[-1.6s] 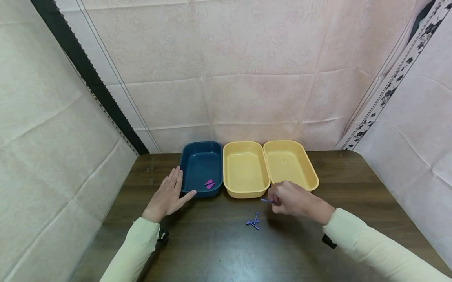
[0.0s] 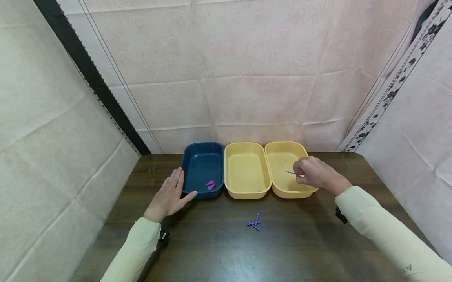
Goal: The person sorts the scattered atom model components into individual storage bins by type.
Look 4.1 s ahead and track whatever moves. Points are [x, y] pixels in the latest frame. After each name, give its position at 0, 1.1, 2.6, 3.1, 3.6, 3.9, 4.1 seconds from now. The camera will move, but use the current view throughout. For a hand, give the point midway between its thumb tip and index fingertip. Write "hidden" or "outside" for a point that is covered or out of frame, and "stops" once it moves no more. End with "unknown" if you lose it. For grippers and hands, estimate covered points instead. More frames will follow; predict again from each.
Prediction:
small blue bond stick: [257, 219] [257, 219] [257, 219] [257, 220] [260, 212] [268, 202] [274, 194]
right hand: [298, 177] [274, 186] [257, 218] [260, 217] [263, 209] [271, 199] [277, 192]

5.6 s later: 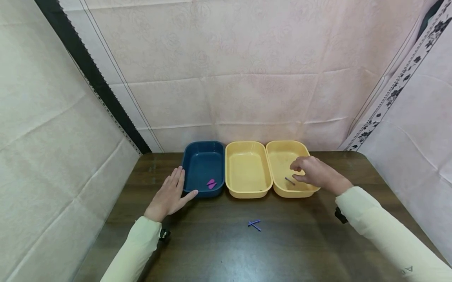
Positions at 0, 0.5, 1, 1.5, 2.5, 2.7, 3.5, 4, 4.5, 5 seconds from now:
small blue bond stick: [254, 222] [254, 222] [254, 222] [254, 222] [254, 223] [254, 223] [259, 217] [269, 200] [283, 180] [292, 174]
right hand: [291, 175] [278, 185] [265, 201] [258, 219] [258, 224] [258, 225] [262, 219] [274, 203] [287, 184] [296, 177]

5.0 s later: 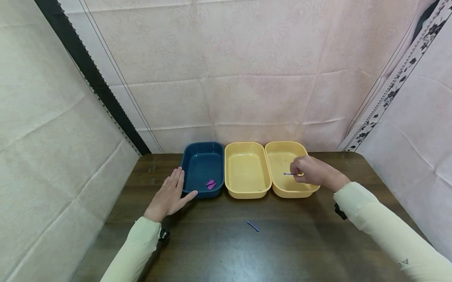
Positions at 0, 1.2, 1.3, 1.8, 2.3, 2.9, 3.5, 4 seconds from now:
small blue bond stick: [254, 226] [254, 226] [254, 226] [254, 226] [254, 226] [251, 228] [256, 222] [267, 201]
right hand: [295, 177] [276, 187] [274, 191] [264, 209] [259, 226] [257, 232] [262, 224] [273, 204]

